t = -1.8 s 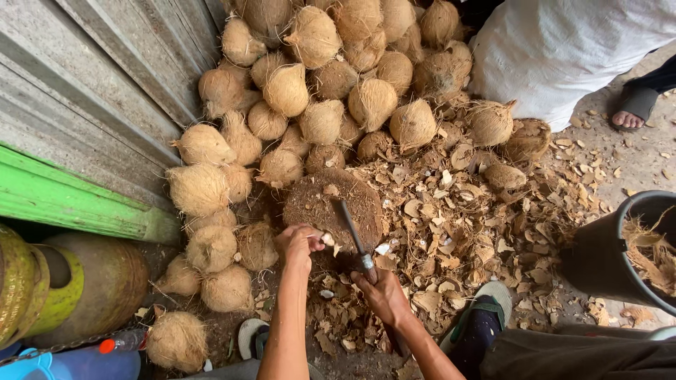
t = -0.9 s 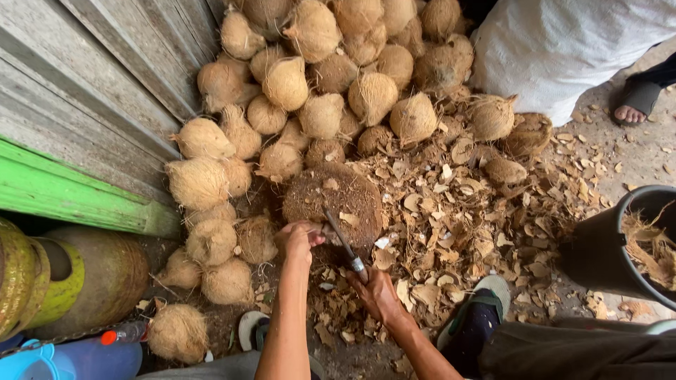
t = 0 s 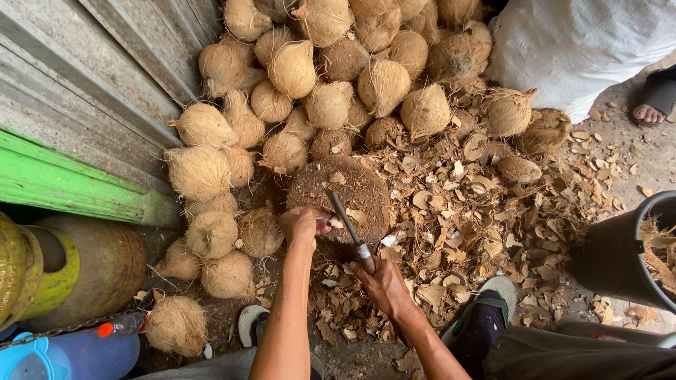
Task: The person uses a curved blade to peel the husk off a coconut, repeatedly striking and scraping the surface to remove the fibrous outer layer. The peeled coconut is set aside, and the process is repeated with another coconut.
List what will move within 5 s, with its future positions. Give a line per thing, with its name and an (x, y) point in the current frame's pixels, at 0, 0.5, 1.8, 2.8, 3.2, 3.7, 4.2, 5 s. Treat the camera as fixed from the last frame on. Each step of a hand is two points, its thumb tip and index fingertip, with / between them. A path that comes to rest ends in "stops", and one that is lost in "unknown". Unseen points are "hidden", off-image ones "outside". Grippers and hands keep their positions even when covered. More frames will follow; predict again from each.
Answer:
small broken coconut piece: (332, 222) (331, 218) (331, 219) (318, 219) (317, 216) (324, 219) stops
left hand: (315, 214)/(319, 212) (316, 213)/(317, 209) (315, 216)/(317, 211) (315, 218)/(296, 220) (323, 223)/(314, 220) (327, 223)/(327, 221) (329, 221)/(331, 221) (330, 216)/(330, 216)
right hand: (352, 265)/(357, 276) (358, 265)/(364, 277) (357, 267)/(368, 273) (353, 276)/(373, 266) (358, 273)/(364, 275) (365, 263)/(364, 258) (354, 269)/(362, 262) (348, 256)/(354, 265)

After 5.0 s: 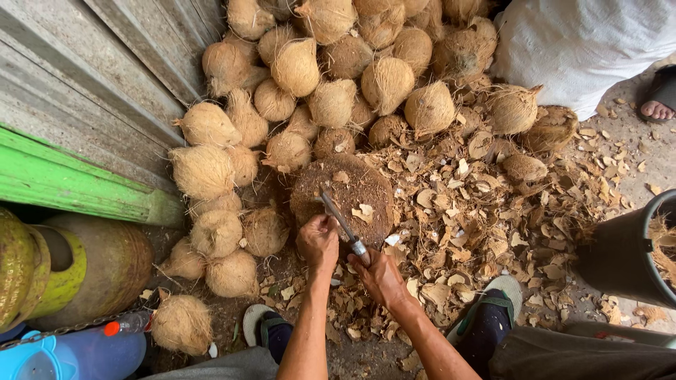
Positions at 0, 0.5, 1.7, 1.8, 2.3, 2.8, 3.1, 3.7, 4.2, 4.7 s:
machete with wooden handle: (357, 246) (362, 241) (367, 235) (367, 234) (361, 254) (367, 257) (372, 254) (358, 259) stops
small broken coconut piece: (328, 218) (331, 209) (324, 210) (323, 211) (323, 231) (323, 239) (304, 215) (313, 243) (313, 234) (314, 232)
left hand: (333, 215)/(334, 216) (339, 216)/(339, 214) (330, 215)/(331, 216) (326, 217)/(327, 217) (319, 235)/(320, 239) (321, 228)/(308, 221) (309, 218)/(276, 209) (308, 233)/(299, 227) (305, 229)/(289, 220) (312, 228)/(289, 214)
right hand: (351, 256)/(358, 265) (357, 253)/(364, 262) (358, 251)/(362, 260) (358, 250)/(369, 262) (355, 273)/(360, 281) (359, 275)/(366, 279) (359, 271)/(364, 279) (348, 278)/(359, 273) (349, 280)/(358, 287) (350, 276)/(363, 289)

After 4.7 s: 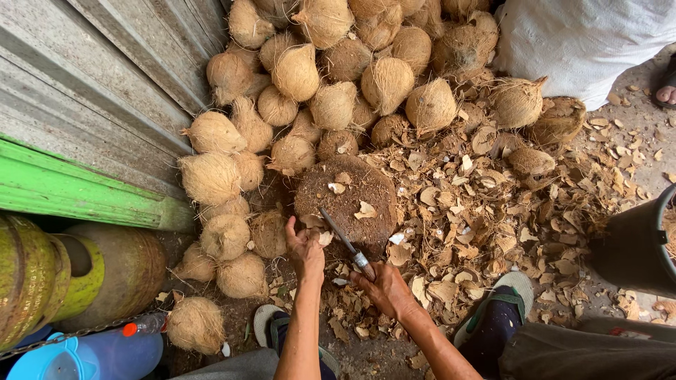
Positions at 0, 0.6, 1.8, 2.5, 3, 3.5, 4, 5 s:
machete with wooden handle: (359, 259) (353, 253) (352, 271) (358, 261) (361, 261) (364, 261) (359, 255) (359, 258)
small broken coconut piece: (318, 231) (319, 229) (311, 243) (327, 239) (325, 238) (333, 241) (331, 233) (327, 232)
left hand: (315, 227)/(293, 214) (317, 224)/(298, 213) (305, 233)/(305, 228) (326, 234)/(325, 228) (332, 239)/(336, 233) (335, 238)/(340, 226) (332, 235)/(337, 232) (325, 232)/(325, 226)
right hand: (353, 275)/(367, 286) (351, 264)/(357, 275) (345, 292)/(364, 304) (352, 278)/(362, 288) (371, 274)/(374, 273) (363, 272)/(369, 280) (359, 276)/(360, 284) (357, 269)/(364, 285)

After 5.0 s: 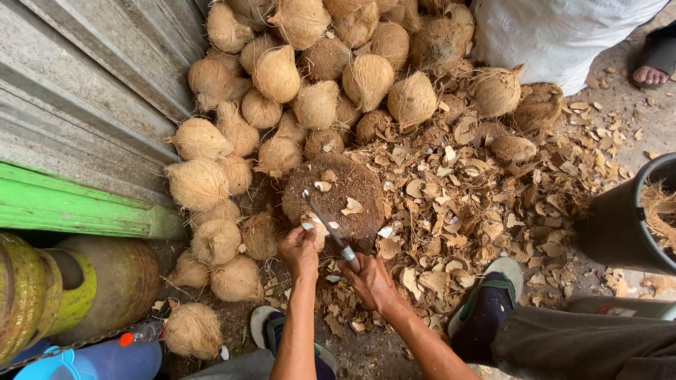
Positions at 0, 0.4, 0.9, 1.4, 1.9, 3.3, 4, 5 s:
machete with wooden handle: (346, 252) (346, 240) (344, 233) (346, 230) (348, 237) (354, 250) (381, 224) (382, 267)
left hand: (312, 229)/(312, 224) (305, 222)/(304, 211) (307, 219)/(307, 211) (305, 219)/(309, 213) (307, 224)/(310, 221) (306, 230)/(308, 236) outside (71, 254)/(56, 237)
right hand: (345, 262)/(354, 277) (345, 257)/(351, 253) (347, 247)/(355, 252) (348, 243)/(362, 255) (354, 243)/(364, 251) (349, 275)/(354, 285) (369, 234)/(376, 251) (372, 280)/(383, 295)

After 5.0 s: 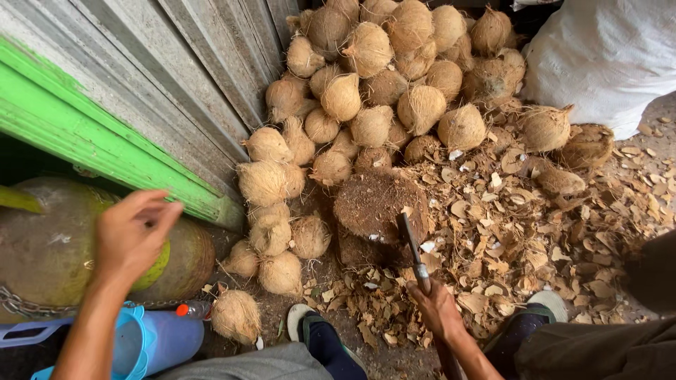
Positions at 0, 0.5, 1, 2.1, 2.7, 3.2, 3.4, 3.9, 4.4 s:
machete with wooden handle: (420, 271) (419, 283) (414, 296) (486, 228) (414, 267) (469, 246) (449, 249) (432, 257) (417, 270)
pale fibrous coconut: (262, 183) (262, 165) (263, 180) (392, 214) (391, 220) (392, 222) (393, 219) (395, 219) (380, 217)
left hand: (177, 210)/(167, 195) (273, 160)/(230, 176) (279, 167)/(240, 179) (393, 193)/(374, 187) (399, 199)/(367, 185) (392, 190)/(379, 185) (396, 193)/(383, 186) (398, 194)/(381, 181) (377, 206)/(361, 195)
right hand: (410, 282)/(419, 299) (410, 288)/(413, 298) (408, 291)/(413, 299) (468, 241)/(470, 262) (416, 275)/(416, 285) (460, 255)/(464, 275) (430, 256)/(437, 273) (418, 270)/(420, 280) (429, 286)/(417, 276)

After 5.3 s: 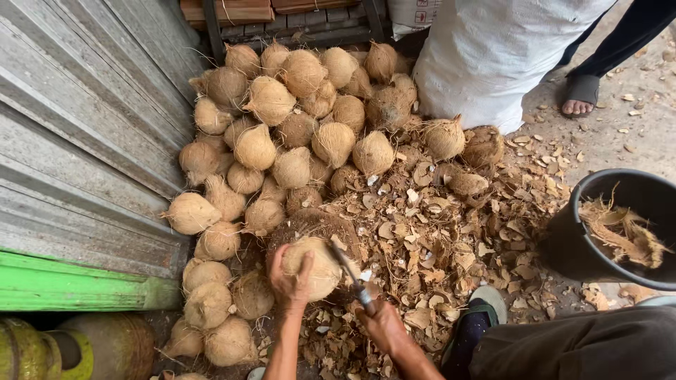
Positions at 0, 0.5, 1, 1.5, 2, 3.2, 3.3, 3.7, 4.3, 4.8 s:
machete with wooden handle: (362, 293) (360, 294) (381, 271) (379, 277) (379, 277) (380, 254) (385, 250) (361, 295) (380, 272) (371, 292)
pale fibrous coconut: (311, 268) (305, 272) (302, 270) (305, 258) (309, 245) (301, 260) (306, 262) (304, 277) (304, 270) (308, 280)
torn tuft of coconut husk: hidden (348, 277) (348, 277) (414, 243) (484, 207) (634, 218) stops
left hand: (306, 255)/(290, 246) (294, 254)/(282, 244) (291, 256)/(278, 246) (319, 262)/(288, 230) (327, 263)/(296, 208) (282, 234)/(270, 248) (295, 241)/(286, 251) (280, 259)/(286, 242) (280, 263)/(286, 259) (285, 253)/(283, 253)
right hand: (353, 295)/(361, 306) (349, 300)/(360, 310) (372, 275)/(388, 254) (339, 282)/(337, 283) (489, 215)/(486, 206) (386, 288)/(393, 278) (385, 289)/(389, 292) (361, 316)/(370, 324) (369, 306)/(378, 317) (361, 304)/(373, 318)

